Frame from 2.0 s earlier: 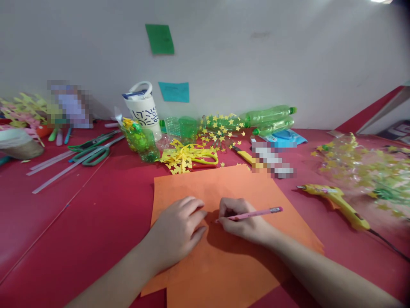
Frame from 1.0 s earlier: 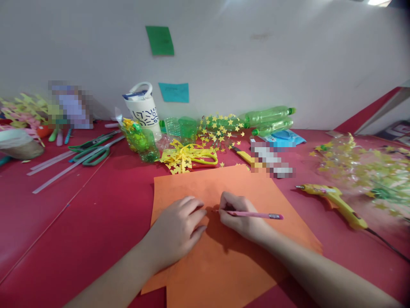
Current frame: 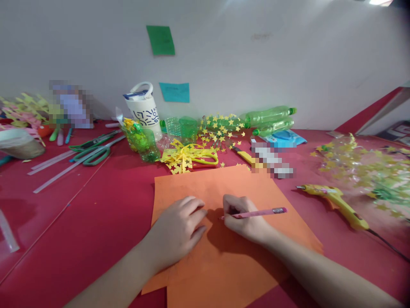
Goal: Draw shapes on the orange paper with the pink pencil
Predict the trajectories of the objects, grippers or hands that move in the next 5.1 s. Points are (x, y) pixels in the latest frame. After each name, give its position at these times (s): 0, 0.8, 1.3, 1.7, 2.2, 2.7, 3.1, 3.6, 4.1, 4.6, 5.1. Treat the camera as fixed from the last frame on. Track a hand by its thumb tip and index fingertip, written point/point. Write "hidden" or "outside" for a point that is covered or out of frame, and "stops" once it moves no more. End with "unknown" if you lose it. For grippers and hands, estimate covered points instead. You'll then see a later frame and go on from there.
pink pencil: (253, 214) (246, 223) (250, 219) (252, 218) (253, 224) (251, 230) (258, 205) (248, 215) (246, 218) (248, 217) (251, 217)
orange paper sheet: (218, 216) (218, 216) (218, 216) (218, 216) (218, 216) (218, 216) (220, 213) (218, 208) stops
left hand: (204, 224)/(210, 215) (203, 224)/(210, 216) (205, 224)/(210, 216) (205, 224)/(210, 215) (205, 226)/(210, 216) (203, 224)/(209, 217) (204, 226)/(208, 211) (202, 225)/(204, 204) stops
right hand: (230, 220)/(232, 218) (223, 222)/(223, 224) (226, 217)/(228, 218) (228, 214)/(231, 215) (228, 221)/(229, 222) (227, 227)/(226, 228) (226, 204)/(228, 209) (225, 223)/(227, 223) (225, 226)/(226, 226) (223, 217)/(227, 218) (227, 221)/(230, 219)

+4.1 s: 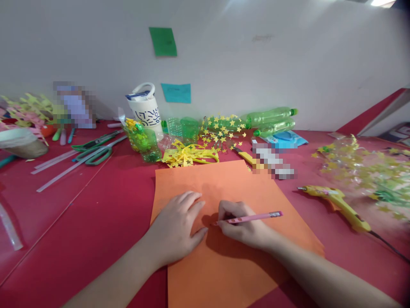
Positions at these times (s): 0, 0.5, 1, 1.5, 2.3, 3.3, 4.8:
pink pencil: (247, 219) (249, 217) (252, 218) (253, 218) (248, 223) (252, 219) (251, 232)
right hand: (226, 226)/(227, 226) (224, 217)/(228, 218) (228, 222)/(231, 220) (231, 225)/(233, 223) (222, 224)/(224, 225) (229, 218)/(231, 218) (226, 231)/(227, 231)

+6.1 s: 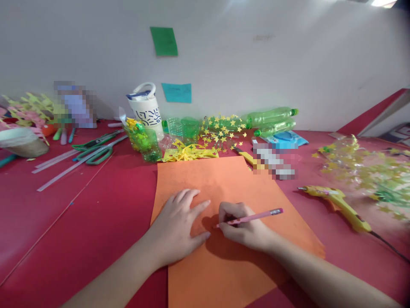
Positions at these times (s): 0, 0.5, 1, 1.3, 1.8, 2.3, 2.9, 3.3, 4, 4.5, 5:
pink pencil: (249, 218) (249, 219) (249, 219) (251, 218) (251, 217) (251, 220) (248, 226) (252, 224) (254, 220) (253, 231) (251, 232)
right hand: (225, 228)/(228, 228) (225, 224)/(228, 224) (225, 220)/(227, 221) (227, 222)/(229, 222) (229, 226)/(233, 224) (226, 227)/(229, 227) (222, 227)/(223, 229) (226, 226)/(227, 226) (228, 221)/(231, 221) (225, 230)/(228, 230) (224, 233)/(227, 233)

